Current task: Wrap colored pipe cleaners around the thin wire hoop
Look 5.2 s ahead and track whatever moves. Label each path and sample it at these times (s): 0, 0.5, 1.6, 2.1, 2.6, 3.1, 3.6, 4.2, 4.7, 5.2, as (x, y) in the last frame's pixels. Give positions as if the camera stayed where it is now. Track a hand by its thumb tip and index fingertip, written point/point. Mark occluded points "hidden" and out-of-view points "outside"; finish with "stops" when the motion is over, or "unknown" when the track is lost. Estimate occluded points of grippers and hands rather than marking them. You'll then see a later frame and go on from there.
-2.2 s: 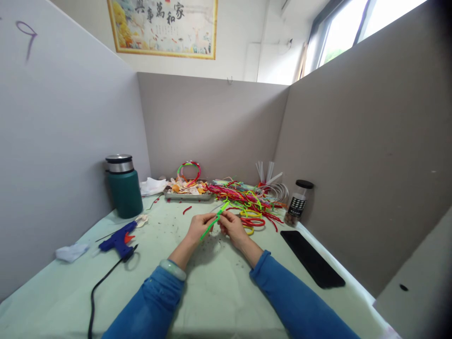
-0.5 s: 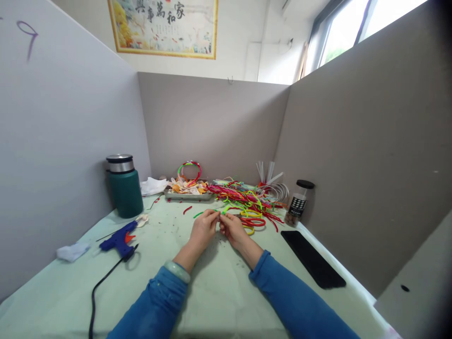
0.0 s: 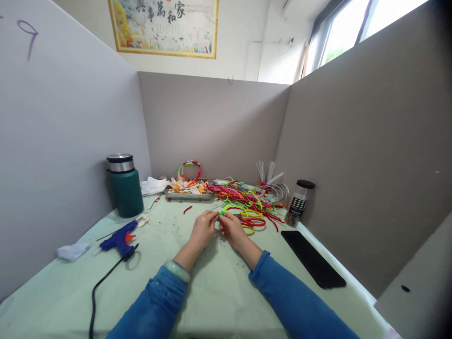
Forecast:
green pipe cleaner: (220, 214) (219, 215) (219, 228) (217, 226) (215, 227) (216, 222) (215, 211) (207, 213) (216, 221) (217, 219)
left hand: (216, 217)/(221, 214) (215, 217)/(220, 215) (213, 216)/(217, 216) (214, 217)/(218, 219) (214, 217)/(218, 218) (215, 219)/(220, 219) (218, 224)/(221, 226) (214, 214)/(214, 226) (216, 220)/(217, 231) (216, 216)/(216, 213)

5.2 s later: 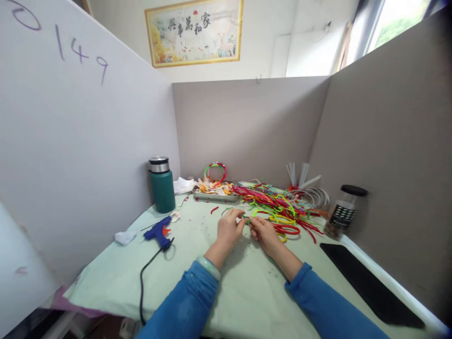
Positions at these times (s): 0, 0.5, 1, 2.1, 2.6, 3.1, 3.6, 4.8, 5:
left hand: (245, 219)/(245, 215) (248, 224)/(251, 223) (248, 226)/(248, 229) (241, 219)/(244, 221) (242, 221)/(246, 223) (241, 219)/(244, 220) (242, 223)/(248, 221) (249, 225)/(241, 237) (248, 223)/(244, 236)

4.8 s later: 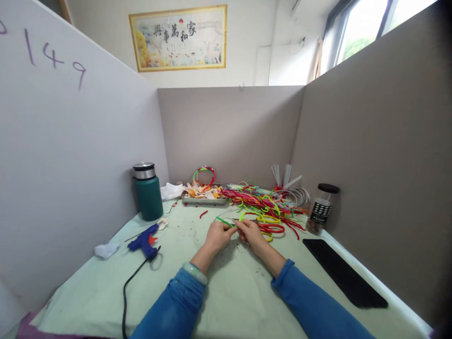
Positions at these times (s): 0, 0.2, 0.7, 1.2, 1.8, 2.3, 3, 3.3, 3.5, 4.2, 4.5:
green pipe cleaner: (226, 223) (227, 223) (227, 222) (227, 222) (230, 218) (231, 217) (235, 225) (235, 226) (236, 224) (234, 220) (233, 219)
left hand: (236, 228)/(229, 239) (236, 226)/(232, 238) (234, 228)/(234, 239) (235, 227)/(232, 238) (234, 223)/(231, 226) (233, 225)/(234, 225) (235, 225)/(238, 224) (236, 229)/(239, 228) (235, 228)/(238, 230) (231, 222)/(234, 222) (230, 222)/(234, 220)

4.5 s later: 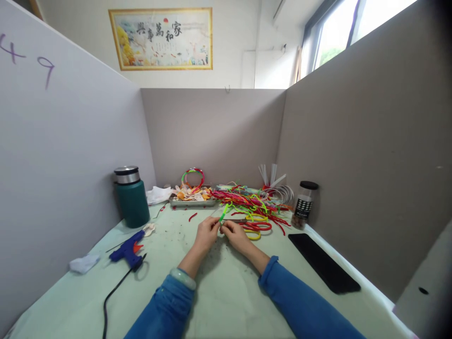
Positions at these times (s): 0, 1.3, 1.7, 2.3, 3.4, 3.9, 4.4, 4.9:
thin wire hoop with neon wrapping: (224, 214) (222, 213) (222, 215) hidden (216, 223) (221, 220) (217, 213) (219, 213)
green pipe cleaner: (222, 220) (223, 224) (223, 227) hidden (224, 234) (224, 232) (218, 221) (220, 222)
right hand: (223, 228)/(222, 232) (228, 216)/(228, 207) unknown

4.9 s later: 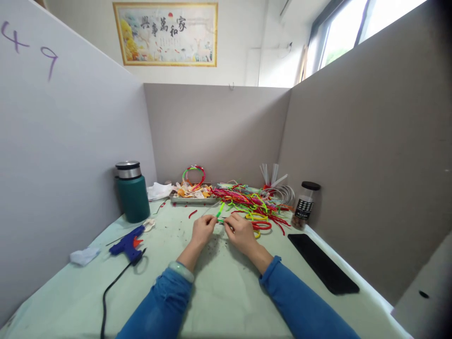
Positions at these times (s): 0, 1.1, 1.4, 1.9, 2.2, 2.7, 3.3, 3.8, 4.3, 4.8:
thin wire hoop with neon wrapping: (220, 211) (222, 211) (226, 214) (226, 214) (226, 217) stops
green pipe cleaner: (220, 219) (225, 220) (226, 219) (218, 218) (222, 221) (223, 219) (219, 218) (229, 218) (228, 221) (228, 225)
left hand: (216, 218)/(218, 224) (219, 220)/(220, 228) (221, 224)/(224, 229) (222, 222)/(220, 229) (225, 225)/(223, 233) (225, 224)/(224, 231) (224, 223)/(221, 233) (225, 223)/(230, 217) (226, 224)/(230, 220) (226, 225)/(229, 227)
right hand: (226, 223)/(223, 225) (225, 222)/(223, 221) (225, 222)/(224, 226) (226, 219)/(225, 225) (226, 218)/(230, 227) (227, 218)/(232, 225) (225, 220)/(230, 227) (232, 215)/(233, 220) (230, 216)/(233, 221) (230, 217)/(233, 223)

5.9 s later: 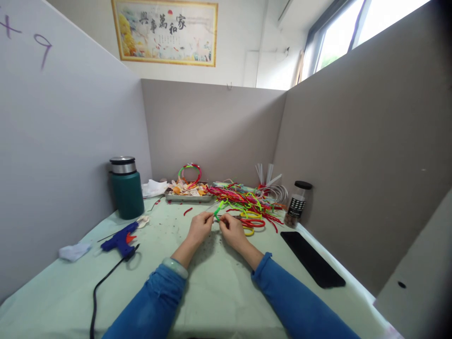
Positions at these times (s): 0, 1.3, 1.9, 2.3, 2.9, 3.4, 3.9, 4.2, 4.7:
left hand: (212, 217)/(217, 218) (216, 219)/(215, 230) (218, 218)/(216, 229) (218, 219)/(222, 213) (219, 221)/(223, 220) (220, 222)/(220, 225) (214, 217)/(216, 217) (214, 218)/(217, 218) (212, 219)/(216, 221)
right hand: (221, 223)/(219, 223) (219, 217)/(219, 225) (221, 215)/(224, 223) (226, 212)/(226, 218) (225, 213)/(227, 219) (224, 214)/(226, 219) (214, 225)/(217, 226) (219, 220)/(220, 225) (221, 221)/(219, 225)

